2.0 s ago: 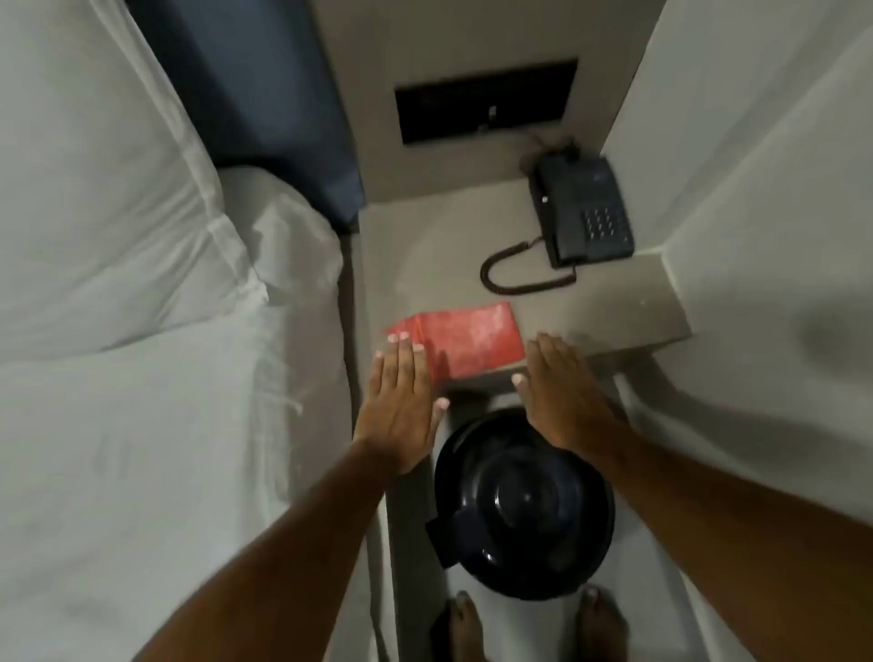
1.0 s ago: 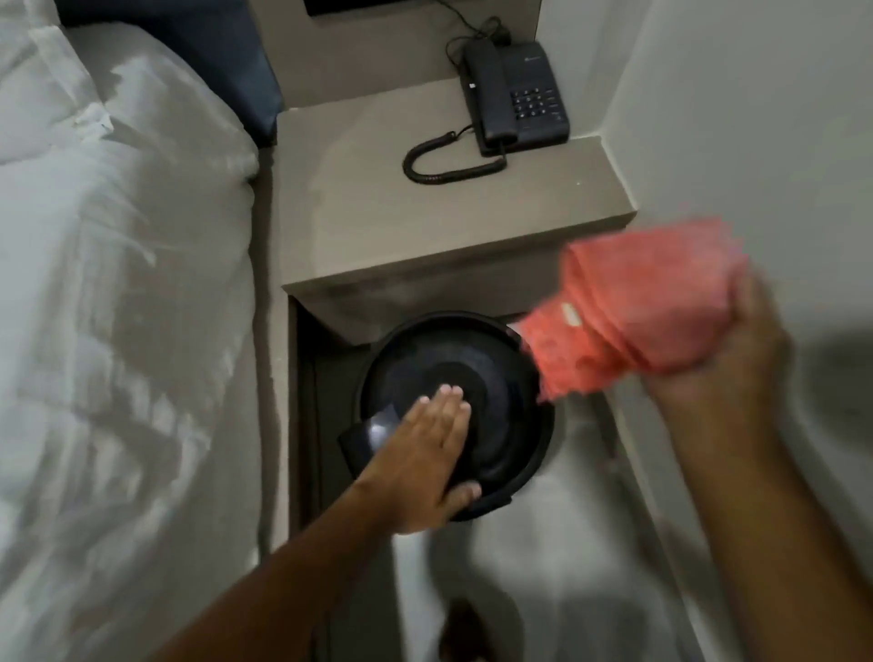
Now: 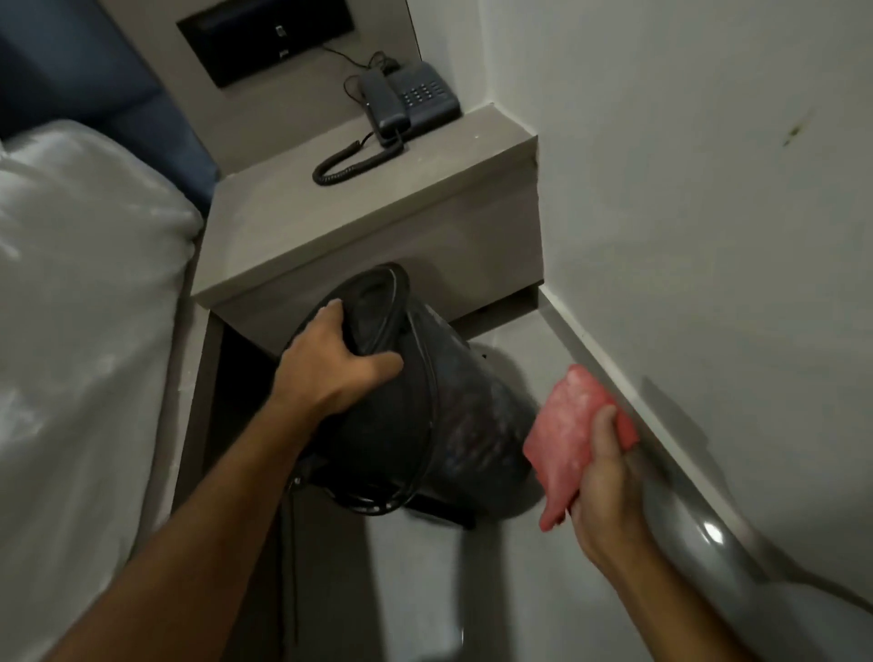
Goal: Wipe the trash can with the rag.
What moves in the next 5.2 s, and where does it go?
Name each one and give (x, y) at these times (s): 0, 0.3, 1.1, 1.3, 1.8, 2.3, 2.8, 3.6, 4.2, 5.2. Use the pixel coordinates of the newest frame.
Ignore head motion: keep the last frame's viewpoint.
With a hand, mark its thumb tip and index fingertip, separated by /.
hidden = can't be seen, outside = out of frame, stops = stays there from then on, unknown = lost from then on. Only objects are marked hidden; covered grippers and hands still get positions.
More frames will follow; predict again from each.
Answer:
red rag: (573, 437) (504, 392) (419, 394) (500, 460) (477, 409) (458, 401) (495, 395) (504, 512) (562, 464) (501, 456)
black lidded trash can: (416, 407) (404, 401) (409, 397) (407, 392) (388, 414) (397, 420) (388, 385) (411, 404) (411, 397) (396, 407)
left hand: (400, 355)/(368, 314) (394, 335)/(367, 313) (367, 347)/(350, 324) (374, 349)/(360, 322) (340, 392)/(330, 322) (334, 447)/(329, 333) (390, 467)/(392, 351) (393, 495)/(412, 388) (436, 480)/(436, 358) (378, 408)/(349, 320)
right hand: (606, 400)/(575, 390) (457, 352)/(461, 343) (355, 479)/(330, 426) (415, 488)/(422, 445) (421, 425)/(425, 375) (386, 394)/(399, 340) (482, 348)/(463, 330) (528, 452)/(498, 445) (600, 430)/(576, 425) (453, 406)/(470, 369)

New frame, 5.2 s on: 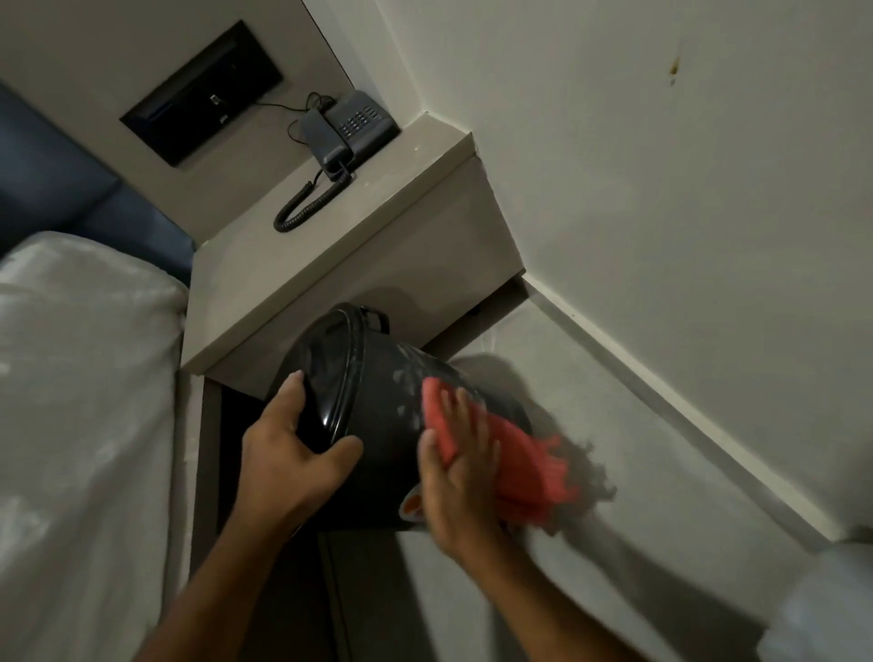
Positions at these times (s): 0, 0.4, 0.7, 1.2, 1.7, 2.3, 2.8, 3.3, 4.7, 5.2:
red rag: (498, 457) (522, 462) (416, 416) (403, 443) (447, 429) (433, 391) (466, 402) (519, 455) (548, 490) (564, 486)
black lidded trash can: (389, 430) (379, 434) (383, 441) (382, 443) (384, 436) (375, 440) (380, 438) (368, 440) (402, 441) (395, 441)
left hand: (363, 437)/(317, 357) (337, 471)/(290, 376) (319, 491)/(285, 390) (316, 494)/(285, 406) (306, 504)/(280, 394) (295, 506)/(282, 397) (306, 497)/(278, 394) (299, 506)/(272, 401) (464, 440)/(392, 349) (458, 485)/(402, 376)
right hand: (435, 419)/(451, 377) (466, 447)/(490, 406) (332, 432)/(347, 369) (303, 471)/(326, 403) (354, 411)/(385, 357) (355, 351)/(348, 354) (392, 365)/(389, 369) (450, 396)/(467, 398) (568, 444)/(557, 443) (593, 437)/(580, 442)

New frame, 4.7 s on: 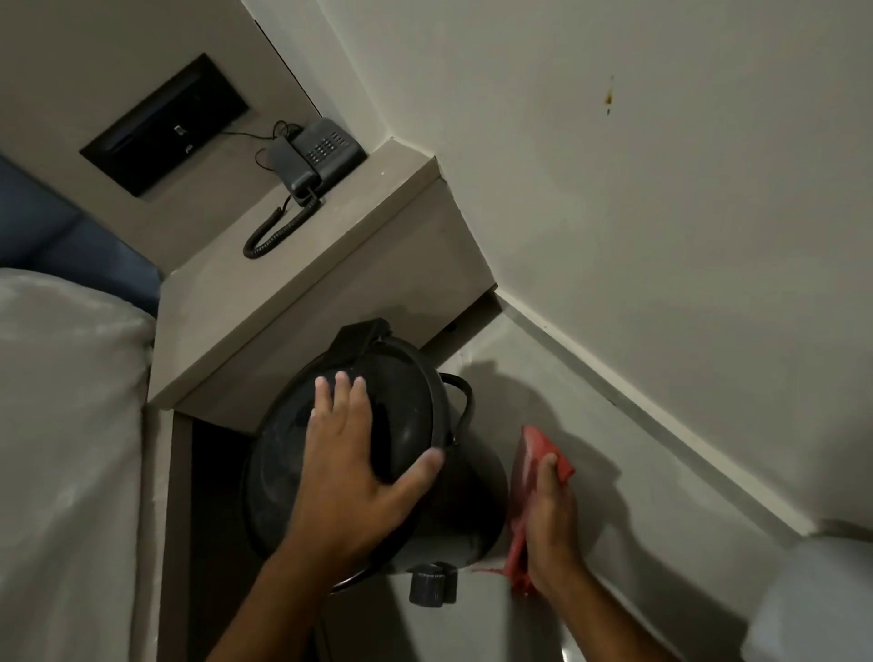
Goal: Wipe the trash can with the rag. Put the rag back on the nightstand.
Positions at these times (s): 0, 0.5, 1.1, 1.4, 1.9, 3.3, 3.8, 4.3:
red rag: (529, 502) (545, 498) (507, 454) (476, 470) (452, 500) (564, 491) (399, 417) outside
black lidded trash can: (379, 464) (372, 465) (374, 461) (362, 459) (359, 441) (387, 432) (390, 419) (192, 301)
left hand: (439, 459)/(365, 372) (436, 506)/(376, 399) (323, 427)/(262, 377) (304, 423)/(250, 378) (301, 420)/(259, 367) (344, 438)/(317, 385) (405, 403)/(342, 396) unknown
right hand: (546, 455)/(536, 454) (569, 446)/(558, 452) (427, 422)/(439, 387) (407, 515)/(419, 447) (386, 553)/(388, 491) (589, 437)/(568, 451) unknown

